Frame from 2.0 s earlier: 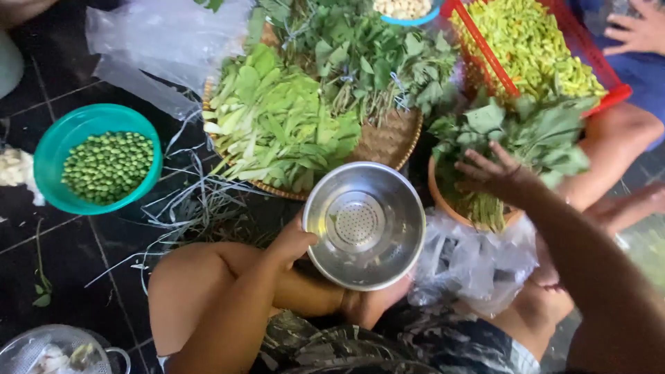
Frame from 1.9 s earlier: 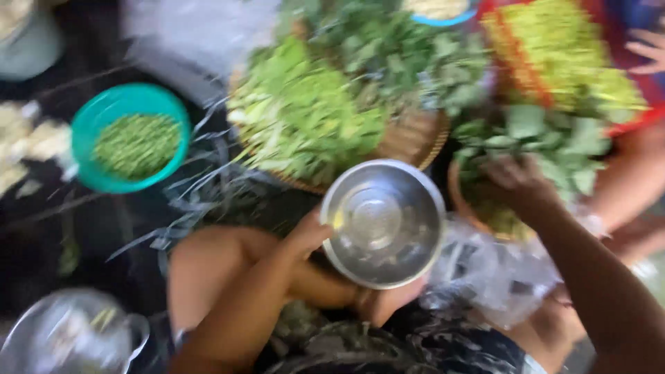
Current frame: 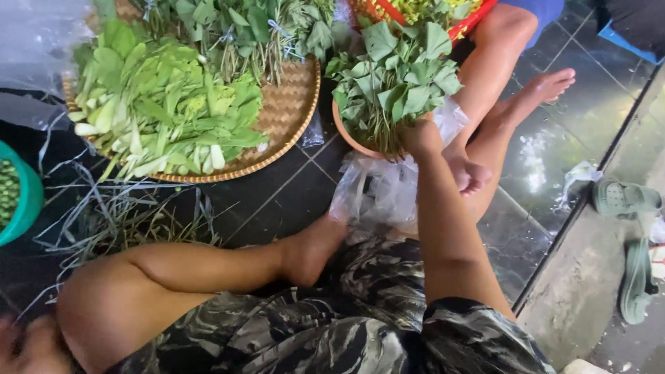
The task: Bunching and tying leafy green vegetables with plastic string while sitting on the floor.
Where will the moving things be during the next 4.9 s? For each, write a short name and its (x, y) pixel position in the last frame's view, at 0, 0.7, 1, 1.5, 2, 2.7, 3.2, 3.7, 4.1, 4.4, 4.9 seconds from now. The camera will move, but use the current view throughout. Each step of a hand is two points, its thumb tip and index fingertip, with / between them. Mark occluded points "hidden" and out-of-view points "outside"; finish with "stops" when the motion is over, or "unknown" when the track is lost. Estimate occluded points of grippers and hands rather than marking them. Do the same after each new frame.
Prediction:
bunch of long-stemmed leafy greens: (424, 78) (415, 73) (431, 79) (433, 86) (469, 62) (433, 78) (476, 55) (320, 102) (316, 108) (338, 99) (320, 109)
pale blue plastic string: hidden hidden hidden hidden (257, 179) (272, 192) (266, 207) (287, 203) (293, 215) (293, 215) hidden
right hand: (405, 125)/(412, 129) (435, 104)/(433, 107) (460, 112)/(453, 111) (416, 129)/(417, 128) (438, 106)/(445, 105) (417, 112)/(421, 116) (444, 87)/(441, 88) (342, 136)/(328, 160) (330, 152)/(326, 165) (352, 135)/(344, 149) (329, 154)/(331, 174)

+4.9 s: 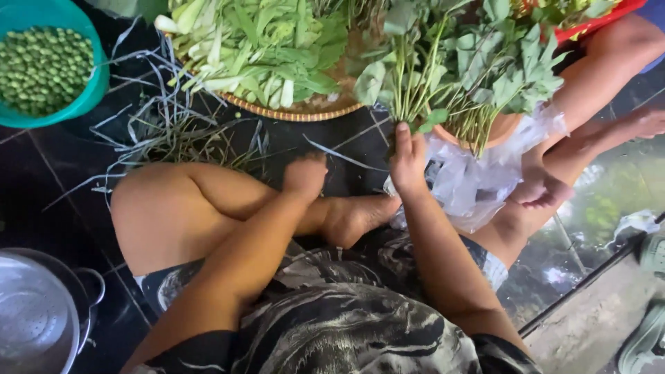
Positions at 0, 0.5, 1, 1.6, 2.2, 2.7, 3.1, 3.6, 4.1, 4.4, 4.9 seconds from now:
bunch of long-stemmed leafy greens: (407, 78) (373, 112) (359, 113) (332, 120) (335, 117) (331, 118) (332, 116) (334, 116) (337, 116) (335, 115) (340, 113)
pale blue plastic string: (338, 156) (337, 181) (327, 155) (325, 155) (337, 150) (334, 156) (328, 148) (339, 155) (334, 154) (333, 154) (343, 149)
left hand: (325, 171)/(318, 169) (317, 161)/(313, 170) (296, 154)/(294, 155) (321, 148)/(314, 148) (335, 148)/(332, 146) (337, 161)/(337, 159) (333, 153)/(335, 152) (337, 159)/(336, 156) (334, 153)/(336, 151) (332, 152)/(332, 150) (315, 137)/(319, 141)
right hand: (402, 126)/(395, 147) (375, 160)/(370, 179) (357, 159)/(357, 153) (329, 178)/(338, 174) (356, 154)/(361, 156) (338, 150)/(335, 147) (339, 159)/(339, 155) (337, 162)/(342, 155) (340, 163)/(341, 158) (338, 160)/(340, 158) (370, 159)/(364, 158)

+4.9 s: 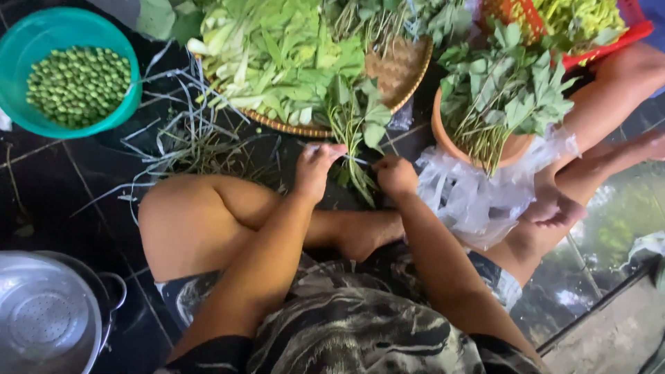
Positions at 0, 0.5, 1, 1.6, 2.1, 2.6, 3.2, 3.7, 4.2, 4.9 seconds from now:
bunch of long-stemmed leafy greens: (353, 125) (350, 130) (349, 130) (348, 128) (351, 125) (348, 128) (349, 130) (346, 130) outside (426, 15)
pale blue plastic string: (355, 160) (354, 160) (340, 155) (342, 153) (350, 162) (346, 165) (348, 167) (349, 167) (367, 117) (404, 21)
left hand: (328, 148)/(332, 152) (348, 167)/(341, 158) (346, 164)/(345, 163) (347, 168)/(342, 162) (343, 171)/(339, 142) (341, 168)/(340, 157) (346, 173)/(344, 170) (339, 167)/(336, 168) (255, 144)/(250, 133) (233, 99)/(226, 114)
right hand: (380, 170)/(375, 168) (369, 169)/(371, 167) (350, 172)/(349, 163) (347, 173)/(350, 168) (349, 168)/(355, 167) (350, 171)/(347, 169) (352, 168)/(351, 171) (356, 173)/(357, 171) (412, 61)/(417, 60) (357, 167)/(362, 162)

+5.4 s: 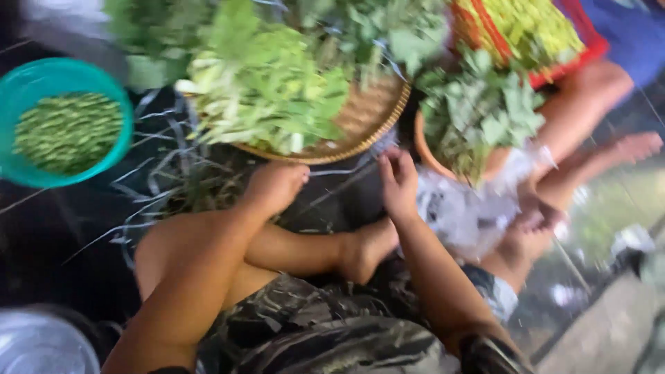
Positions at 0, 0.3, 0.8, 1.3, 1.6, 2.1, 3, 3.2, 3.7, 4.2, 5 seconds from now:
bunch of long-stemmed leafy greens: hidden (498, 122) (496, 126) (506, 124) (501, 123) (496, 107) (351, 143) (347, 155) (342, 156) (347, 162) (347, 161)
pale blue plastic string: (324, 173) (343, 200) (346, 200) (347, 197) (344, 199) (341, 197) (336, 193) (330, 198) (317, 188) (348, 191) (346, 194)
left hand: (298, 178)/(301, 179) (323, 206)/(322, 201) (315, 211)/(313, 197) (314, 211)/(312, 198) (312, 212)/(310, 199) (362, 185)/(356, 169) (328, 192)/(328, 197) (318, 197)/(317, 213) (316, 188)/(316, 188) (344, 198)/(344, 196) (346, 201)/(346, 199)
right hand: (381, 161)/(381, 156) (453, 156)/(460, 152) (477, 172)/(475, 169) (477, 159)/(475, 168) (487, 144)/(487, 150) (480, 148)/(483, 156) (350, 188)/(360, 185) (342, 199)/(353, 191) (341, 203)/(345, 193) (355, 200)/(358, 199) (348, 194)/(349, 190)

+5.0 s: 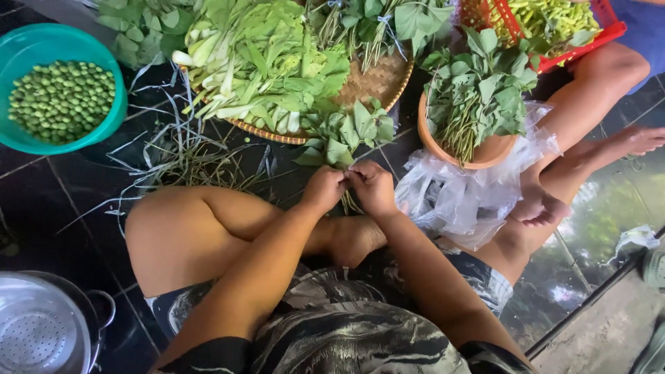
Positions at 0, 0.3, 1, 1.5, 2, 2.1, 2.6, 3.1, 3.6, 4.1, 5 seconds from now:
pale blue plastic string: (346, 175) (342, 174) (343, 178) (345, 180) (350, 180) (349, 180) (344, 180) (350, 172) (343, 173) (330, 164) (339, 175)
left hand: (346, 182)/(345, 181) (343, 177)/(343, 181) (343, 186)/(342, 182) (338, 183)/(338, 182) (347, 186)/(341, 186) (347, 190)/(339, 190) (332, 173)/(342, 161) (342, 169)/(344, 168) (341, 178)/(336, 178) (339, 175)/(337, 173) (335, 176)/(337, 173)
right hand: (347, 175)/(349, 171) (345, 185)/(345, 175) (346, 182)/(348, 178) (351, 182)/(345, 183) (352, 181)/(350, 182) (351, 182)/(349, 183) (355, 177)/(353, 181) (371, 174)/(369, 173) (346, 176)/(346, 173) (340, 177)/(343, 175) (345, 176)/(342, 182)

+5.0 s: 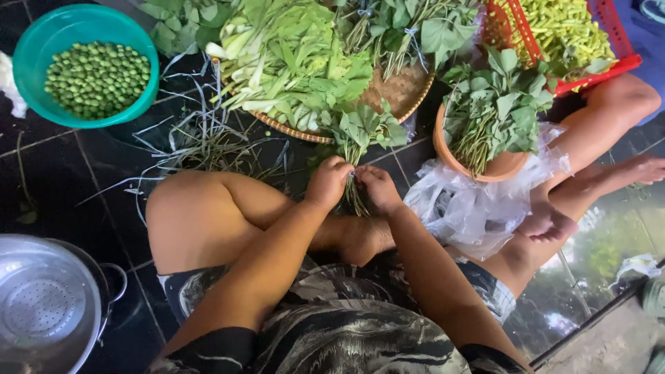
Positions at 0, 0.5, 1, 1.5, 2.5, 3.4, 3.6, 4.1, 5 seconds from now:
bunch of long-stemmed leafy greens: (364, 137) (364, 139) (364, 122) (422, 2) outside stops
pale blue plastic string: (353, 172) (356, 174) (365, 163) hidden hidden (384, 18) stops
grey-blue plastic string: hidden hidden hidden hidden (185, 133) (77, 171) stops
left hand: (348, 174)/(351, 171) (345, 177)/(342, 178) (356, 163)/(350, 154) (249, 142)/(244, 136) (179, 119)/(173, 120) (218, 103)/(207, 97) (203, 99)/(197, 100) (218, 99)/(197, 84) (304, 155)/(306, 154)
right hand: (359, 174)/(355, 180) (368, 175)/(368, 175) (368, 167)/(369, 172) (408, 41)/(421, 17) (326, 158)/(328, 149) (335, 162)/(340, 155) (336, 163)/(341, 157) (332, 167)/(334, 159) (340, 148)/(341, 150)

